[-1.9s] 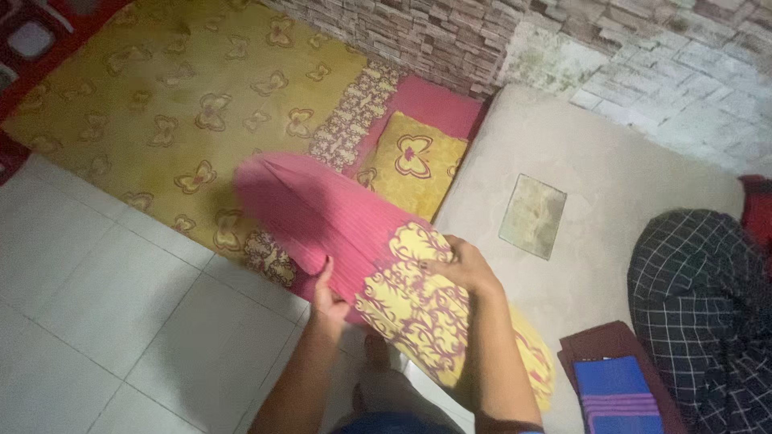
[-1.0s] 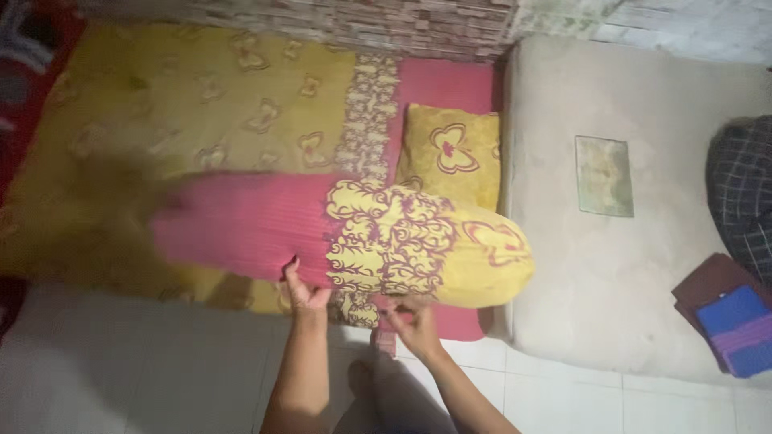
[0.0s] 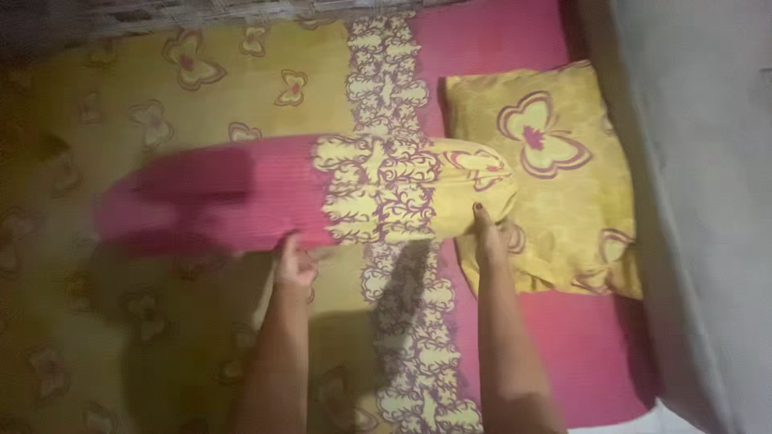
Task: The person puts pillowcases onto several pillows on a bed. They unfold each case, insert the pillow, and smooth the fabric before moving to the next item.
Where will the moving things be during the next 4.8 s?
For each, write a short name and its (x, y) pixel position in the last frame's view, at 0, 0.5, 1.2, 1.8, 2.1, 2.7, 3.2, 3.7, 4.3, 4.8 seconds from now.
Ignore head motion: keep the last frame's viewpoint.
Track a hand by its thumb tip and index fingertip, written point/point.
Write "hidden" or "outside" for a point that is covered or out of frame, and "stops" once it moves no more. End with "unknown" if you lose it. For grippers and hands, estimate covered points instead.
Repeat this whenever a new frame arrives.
pink and yellow bolster: (308, 195) (313, 171) (590, 299) (590, 299) (590, 299) hidden hidden hidden hidden hidden
left hand: (301, 236)/(301, 232) (354, 218)/(332, 191) (480, 343)/(467, 298) outside outside outside outside outside outside outside
right hand: (477, 209)/(498, 206) (432, 209)/(433, 173) (493, 335)/(498, 316) outside outside outside outside outside outside outside

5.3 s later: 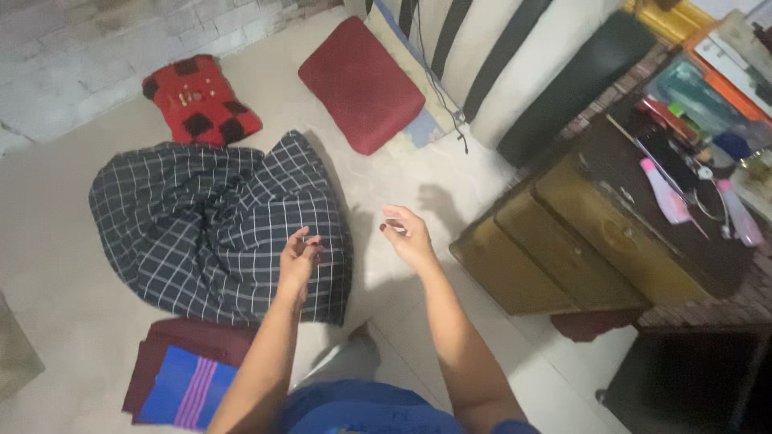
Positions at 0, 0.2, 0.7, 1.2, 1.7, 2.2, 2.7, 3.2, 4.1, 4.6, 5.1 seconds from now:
dark red pillow: (362, 84) (362, 84) (362, 84) (346, 94) (333, 79) (204, 144) (208, 251) (158, 266) stops
blue patterned pillowcase: (193, 391) (193, 391) (193, 391) (193, 391) (193, 391) (193, 391) (193, 391) (193, 391) (190, 417) outside (66, 414)
left hand: (315, 245)/(309, 227) (325, 213)/(319, 201) (331, 157)/(326, 150) (332, 172)/(324, 172) (322, 194)/(315, 194) (264, 279)/(255, 274) outside outside outside outside (6, 412)/(16, 405)
right hand: (384, 226)/(384, 208) (384, 191)/(382, 174) (396, 145)/(400, 137) (391, 125)/(401, 126) (357, 85)/(360, 83) (278, 140)/(267, 136) (291, 260)/(294, 240) (199, 365)/(189, 369) (185, 402)/(186, 388) outside (12, 417)/outside

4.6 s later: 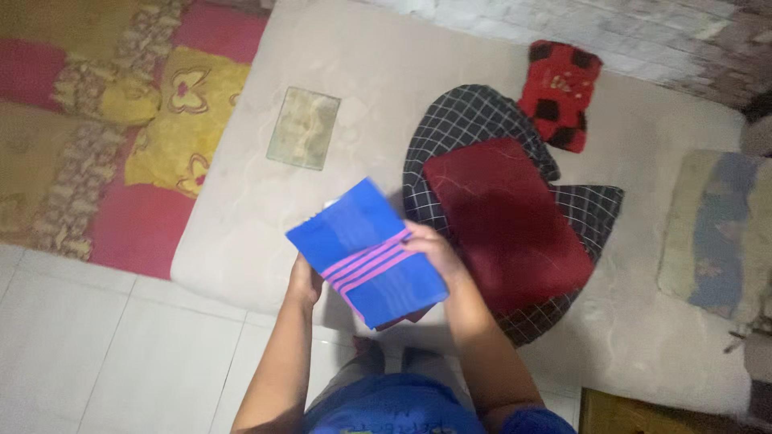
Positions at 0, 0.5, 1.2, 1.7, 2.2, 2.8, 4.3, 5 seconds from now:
blue patterned pillowcase: (367, 256) (416, 265) (480, 259) (526, 273) (486, 267) (476, 254) (463, 250) (487, 262)
left hand: (308, 238)/(325, 233) (411, 235)/(418, 237) (479, 255)/(463, 235) (498, 236)/(510, 228) (477, 221)/(484, 218) (429, 191)/(435, 188) (510, 239)/(505, 233) (495, 173)/(503, 172)
right hand: (405, 247)/(386, 229) (430, 254)/(439, 225) (498, 252)/(494, 221) (561, 251)/(541, 235) (534, 249)/(534, 225) (530, 231)/(529, 217) (539, 237)/(540, 231) (580, 245)/(601, 220)

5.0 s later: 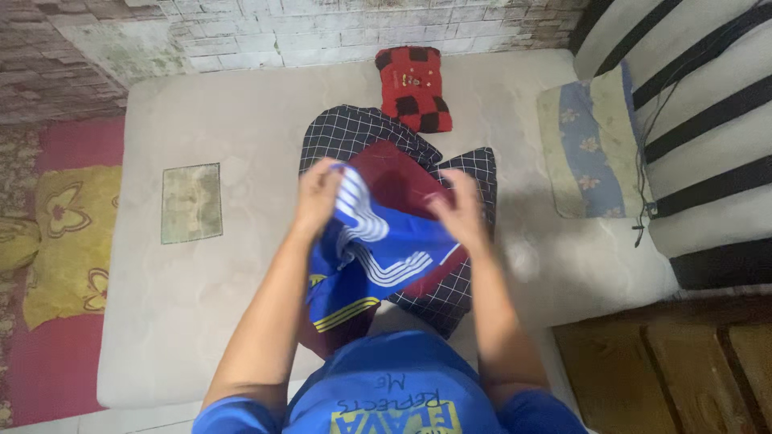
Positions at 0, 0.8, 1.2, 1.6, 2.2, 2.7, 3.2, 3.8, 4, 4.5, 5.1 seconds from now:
dark red pillow: (404, 203) (404, 203) (404, 203) (404, 203) (404, 203) (390, 160) (396, 175) (376, 170) (375, 151) (380, 168) (382, 174)
blue patterned pillowcase: (368, 251) (373, 232) (356, 245) (347, 235) (297, 156) (313, 158) (307, 148) (332, 148) (330, 150) (344, 174) (330, 164)
left hand: (339, 173)/(345, 170) (314, 246)/(309, 252) (328, 230)/(329, 216) (292, 250)/(287, 239) (235, 171)/(210, 159) (302, 198)/(301, 194) (272, 162)/(278, 161) (315, 194)/(319, 193) (313, 212)/(313, 206) (357, 249)/(354, 243) (365, 214)/(338, 207)
right hand: (437, 205)/(441, 178) (428, 154)/(426, 150) (403, 214)/(411, 198) (372, 192)/(365, 187) (354, 106)/(343, 104) (382, 154)/(403, 144) (427, 148)/(432, 156) (383, 153)/(382, 160) (394, 134)/(388, 141) (400, 139)/(399, 148) (375, 149)/(371, 128)

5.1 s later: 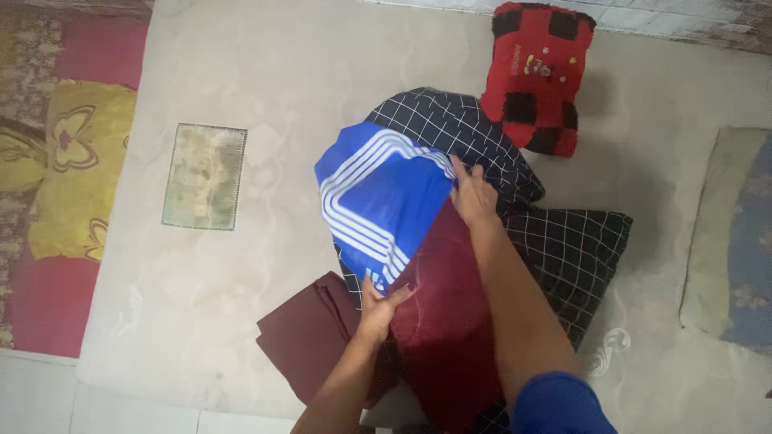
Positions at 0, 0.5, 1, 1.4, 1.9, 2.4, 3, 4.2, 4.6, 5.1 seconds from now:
dark red pillow: (444, 299) (387, 288) (373, 316) (377, 291) (385, 276) (377, 291) (394, 269) (357, 288) (358, 278) (397, 266)
blue patterned pillowcase: (384, 199) (339, 178) (343, 209) (368, 219) (378, 251) (373, 279) (386, 245) (345, 319) (359, 337) (369, 320)
left hand: (408, 291)/(377, 259) (307, 244)/(290, 228) (264, 236)/(277, 229) (254, 300)/(272, 283) (278, 276)/(272, 270) (284, 266)/(295, 259) (294, 253)/(288, 249) (422, 376)/(407, 336) (370, 376)/(357, 352) (302, 278)/(298, 283)
right hand: (450, 188)/(453, 156) (453, 218)/(450, 217) (452, 276)/(448, 272) (475, 260)/(475, 268) (488, 292)/(490, 297) (449, 383)/(443, 388) (410, 354)/(422, 345) (432, 329)/(443, 310) (441, 320)/(449, 304) (452, 306)/(454, 302)

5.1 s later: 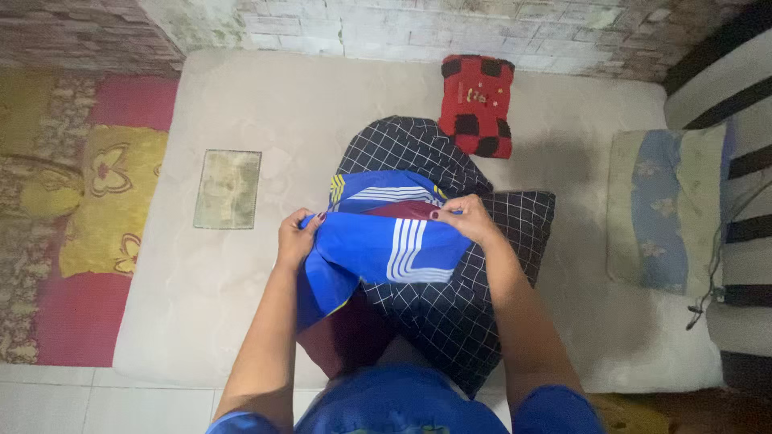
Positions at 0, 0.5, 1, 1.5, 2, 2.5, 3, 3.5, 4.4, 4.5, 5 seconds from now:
blue patterned pillowcase: (376, 241) (382, 250) (383, 244) (386, 234) (427, 206) (424, 243) (435, 248) (421, 241) (159, 313) (142, 306) (38, 345)
left hand: (323, 218)/(319, 223) (324, 251)/(324, 255) (342, 246)/(337, 257) (365, 200)/(360, 196) (423, 259)/(451, 238) (370, 264)/(361, 247) (359, 257)/(332, 255) (336, 249)/(329, 248) (40, 414)/(80, 405) (31, 417)/(63, 406) outside
right hand: (436, 216)/(438, 217) (416, 216)/(429, 224) (416, 226)/(426, 235) (437, 228)/(438, 238) (513, 228)/(498, 227) (514, 249)/(517, 251) (540, 264)/(539, 267) (507, 254)/(530, 255) (290, 247)/(285, 239) (268, 232)/(275, 233) (108, 295)/(125, 271)

